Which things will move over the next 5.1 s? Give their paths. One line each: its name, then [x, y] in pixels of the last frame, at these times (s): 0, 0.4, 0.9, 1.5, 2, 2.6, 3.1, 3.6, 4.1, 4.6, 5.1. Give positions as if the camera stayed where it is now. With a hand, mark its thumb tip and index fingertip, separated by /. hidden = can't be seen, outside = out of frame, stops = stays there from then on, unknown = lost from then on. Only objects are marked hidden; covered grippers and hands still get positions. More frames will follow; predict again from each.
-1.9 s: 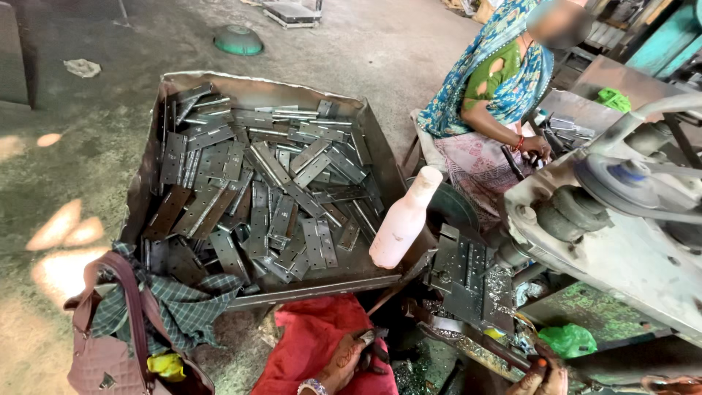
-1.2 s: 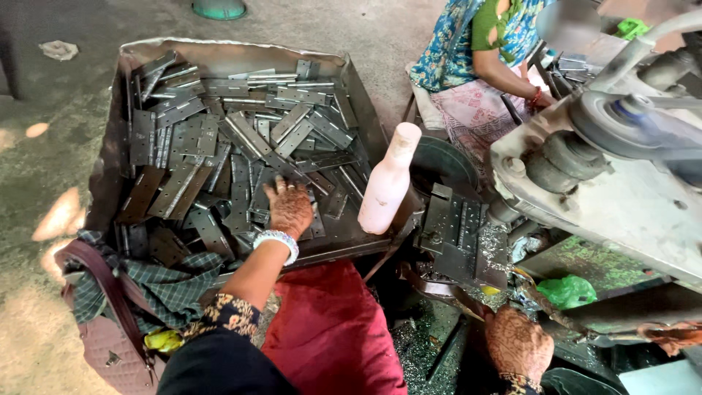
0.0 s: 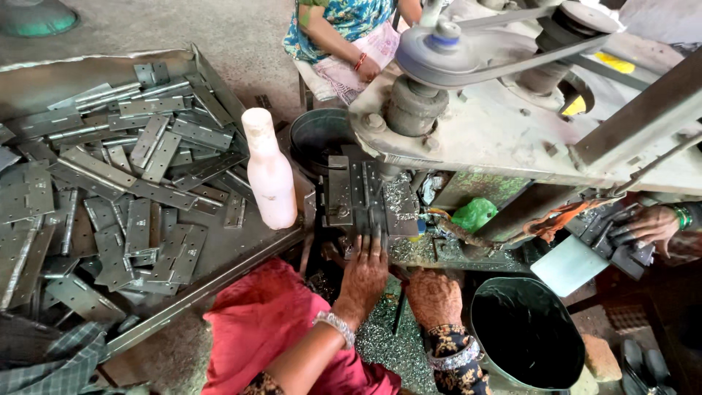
steel hinge: [371, 222] [371, 206] [373, 199] [376, 188] [371, 173] [385, 238] [370, 212] [374, 193] [370, 194] stops
steel hinge: [367, 182] [366, 161] [364, 157] hidden hidden hidden hidden hidden hidden hidden hidden
bent metal lever handle: [396, 271] [400, 268] [396, 288] [394, 300] [394, 300] [410, 277] [403, 270] [397, 279] [395, 285] [393, 292] [391, 301]
left hand: [384, 259]/[383, 233] [384, 235]/[369, 218] [382, 231]/[369, 218] [383, 211]/[374, 195] [374, 197]/[369, 187] [375, 245]/[379, 234] [381, 240]/[370, 229] [384, 217]/[370, 197] [378, 226]/[366, 215] [373, 229]/[365, 215] [369, 231]/[364, 221]
right hand: [403, 280]/[420, 277] [414, 290]/[429, 292] [407, 315]/[423, 318] [404, 315]/[418, 324] [399, 319]/[409, 324] [423, 257]/[430, 260] [415, 260]/[426, 263] [404, 293]/[418, 297] [402, 307]/[419, 315] [398, 307]/[414, 313] [397, 314]/[410, 321]

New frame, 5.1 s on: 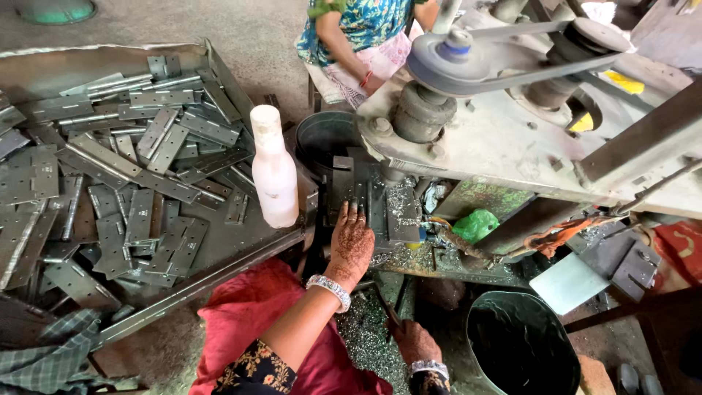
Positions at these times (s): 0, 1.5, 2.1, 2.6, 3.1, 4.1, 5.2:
steel hinge: [367, 199] [357, 186] [357, 186] [357, 186] [357, 186] [367, 169] hidden
steel hinge: [179, 246] [179, 246] [195, 231] [218, 236] [361, 234] [369, 212] [370, 192]
bent metal lever handle: [385, 305] [398, 275] [405, 268] [407, 265] [393, 282] [387, 289] [391, 290]
left hand: [367, 234]/[362, 224] [299, 265]/[300, 245] [205, 238]/[201, 236] [210, 240]/[214, 239] [347, 234]/[350, 217] [373, 242]/[362, 228] [371, 221]/[367, 207]
right hand: [390, 319]/[404, 326] [416, 286]/[427, 277] [443, 258]/[444, 254] [443, 259]/[445, 255] [419, 281]/[422, 279] [392, 311]/[407, 317] [394, 311]/[409, 318]

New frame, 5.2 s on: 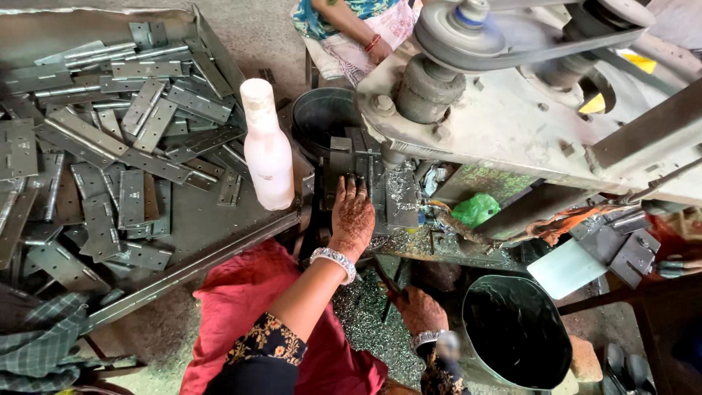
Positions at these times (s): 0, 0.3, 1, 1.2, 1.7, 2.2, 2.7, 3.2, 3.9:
steel hinge: [366, 181] [369, 178] [366, 185] [367, 181] [364, 181] [366, 180] [366, 180] [369, 179] [371, 155]
left hand: [368, 210]/[363, 197] [367, 209]/[363, 200] [365, 213]/[361, 204] [365, 215]/[361, 205] [362, 212]/[360, 200] [362, 212]/[360, 200] [362, 211]/[358, 199] [365, 205]/[360, 196] [366, 190]/[362, 184]

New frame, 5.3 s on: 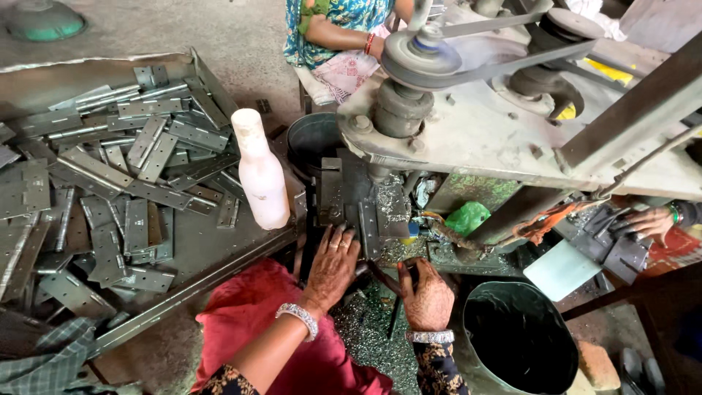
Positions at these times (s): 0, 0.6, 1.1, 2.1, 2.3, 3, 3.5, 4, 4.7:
steel hinge: [363, 228] [357, 215] [361, 210] [358, 203] [357, 201] [357, 196] [360, 199] [356, 194] [356, 190]
bent metal lever handle: [386, 280] [382, 279] [376, 304] stops
left hand: [355, 249]/[353, 234] [367, 233]/[356, 224] [369, 235]/[354, 212] [357, 234]/[352, 222] [357, 233]/[351, 222] [355, 231]/[350, 217] [354, 228]/[350, 214] [354, 219]/[351, 209] [354, 218]/[351, 208]
right hand: [399, 266]/[408, 271] [397, 271]/[406, 269] [378, 318]/[388, 321] [382, 314]/[394, 319] [378, 317]/[390, 322] [374, 319]/[386, 327] [375, 324]/[386, 329] [377, 317]/[391, 323] [376, 315]/[391, 321]

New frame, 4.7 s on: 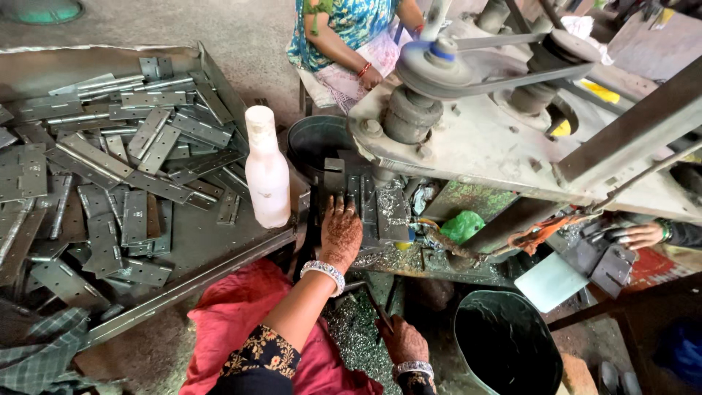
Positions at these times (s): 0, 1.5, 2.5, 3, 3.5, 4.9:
small steel hinge: [228, 208] [228, 208] [228, 208] [228, 208] [228, 208] [213, 208]
bent metal lever handle: [376, 306] [378, 306] [377, 307] [380, 294] [378, 295] [383, 281]
left hand: [358, 224]/[355, 215] [356, 220]/[354, 211] [358, 220]/[357, 207] [356, 210]/[355, 200] [357, 209]/[354, 199] [219, 225]/[211, 213]
right hand: [379, 320]/[393, 327] [379, 322]/[392, 331] [380, 323]/[390, 332] [385, 313]/[400, 323] [381, 317]/[396, 325] [412, 263]/[414, 268]

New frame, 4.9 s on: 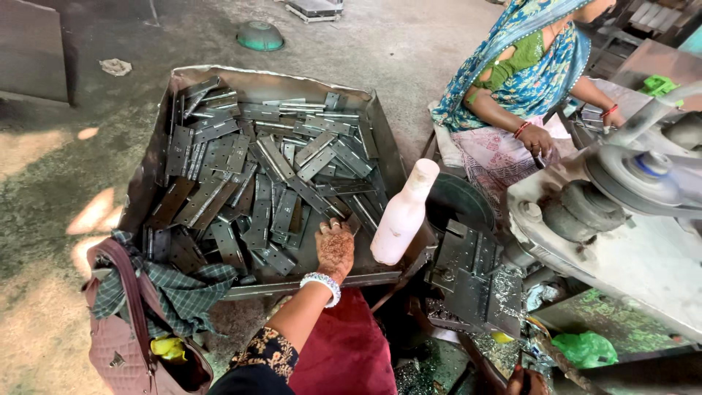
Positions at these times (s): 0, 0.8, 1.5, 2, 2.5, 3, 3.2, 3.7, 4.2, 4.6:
steel hinge: [480, 253] [480, 253] [480, 253] [480, 253] [480, 253] [480, 253] [480, 253] [488, 245] [495, 235] hidden
small steel hinge: [349, 225] [324, 228] [349, 244] [347, 240] [347, 239] [398, 268] [474, 286] [477, 282] [486, 275] [482, 270]
bent metal lever handle: [478, 358] [477, 358] [478, 358] [476, 358] [477, 361] [481, 363] [482, 359] [480, 359] [466, 379] [468, 371]
left hand: [345, 240]/[342, 228] [330, 247]/[330, 228] [337, 246]/[336, 228] [330, 246]/[331, 234] [337, 250]/[331, 236] [381, 264]/[387, 255] [453, 302]/[466, 292] [477, 314]/[474, 287] [483, 311]/[474, 290] [479, 298]/[471, 276]
right hand: [520, 355]/[519, 361] [506, 376]/[515, 376] [508, 377]/[517, 371] [507, 379]/[516, 374] [504, 380]/[514, 375] [507, 380]/[515, 381] [505, 379]/[511, 382] [490, 379]/[502, 384] outside [470, 393]/outside

